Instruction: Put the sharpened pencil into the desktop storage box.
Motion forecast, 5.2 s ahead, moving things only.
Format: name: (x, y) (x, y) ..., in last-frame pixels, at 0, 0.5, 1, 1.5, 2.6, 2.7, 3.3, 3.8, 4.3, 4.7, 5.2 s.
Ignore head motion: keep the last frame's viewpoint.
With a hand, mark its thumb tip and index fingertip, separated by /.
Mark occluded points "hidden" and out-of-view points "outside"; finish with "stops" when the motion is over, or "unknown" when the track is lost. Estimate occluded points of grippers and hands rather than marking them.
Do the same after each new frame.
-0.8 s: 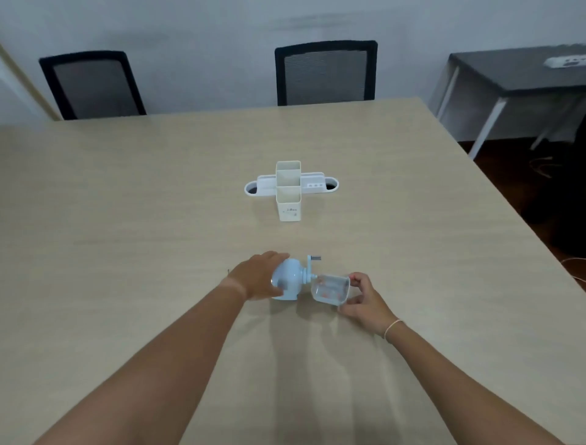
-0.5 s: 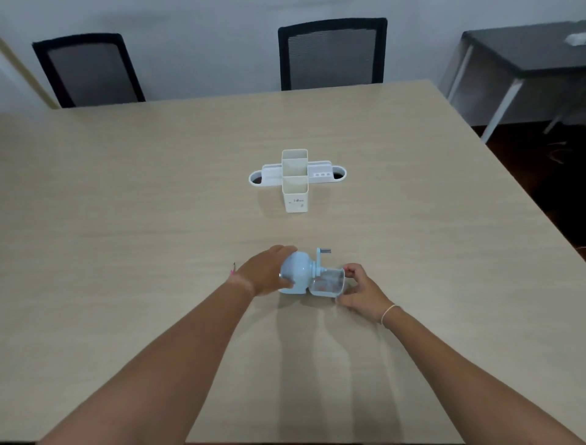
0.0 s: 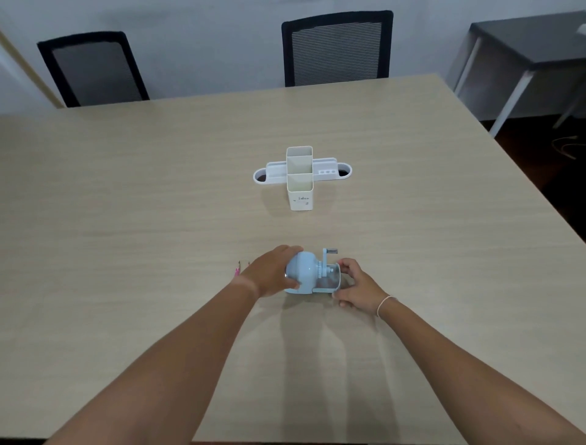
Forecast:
pink patterned pencil: (237, 273) (237, 273) (237, 273) (237, 273) (237, 273) (237, 273) (217, 279) (224, 213) (284, 169) (293, 168) (294, 183)
orange pencil: hidden (245, 280) (245, 280) (245, 280) (245, 280) (245, 280) (244, 276) (261, 187) (335, 185) (342, 186) (328, 179)
left hand: (298, 284)/(301, 247) (303, 286)/(304, 251) (303, 285)/(305, 249) (303, 289)/(303, 245) (228, 293)/(224, 295) (228, 295)/(223, 297) (213, 292)/(213, 292) (223, 224)/(225, 219) (284, 175)/(284, 174) (293, 173)/(296, 174) (290, 185)/(292, 185)
right hand: (336, 296)/(335, 268) (316, 296)/(314, 274) (328, 284)/(331, 257) (346, 274)/(343, 259) (247, 297)/(248, 302) (245, 291)/(246, 296) (241, 281)/(249, 283) (260, 190)/(263, 190) (333, 191)/(336, 188) (342, 188)/(344, 189) (328, 180)/(329, 180)

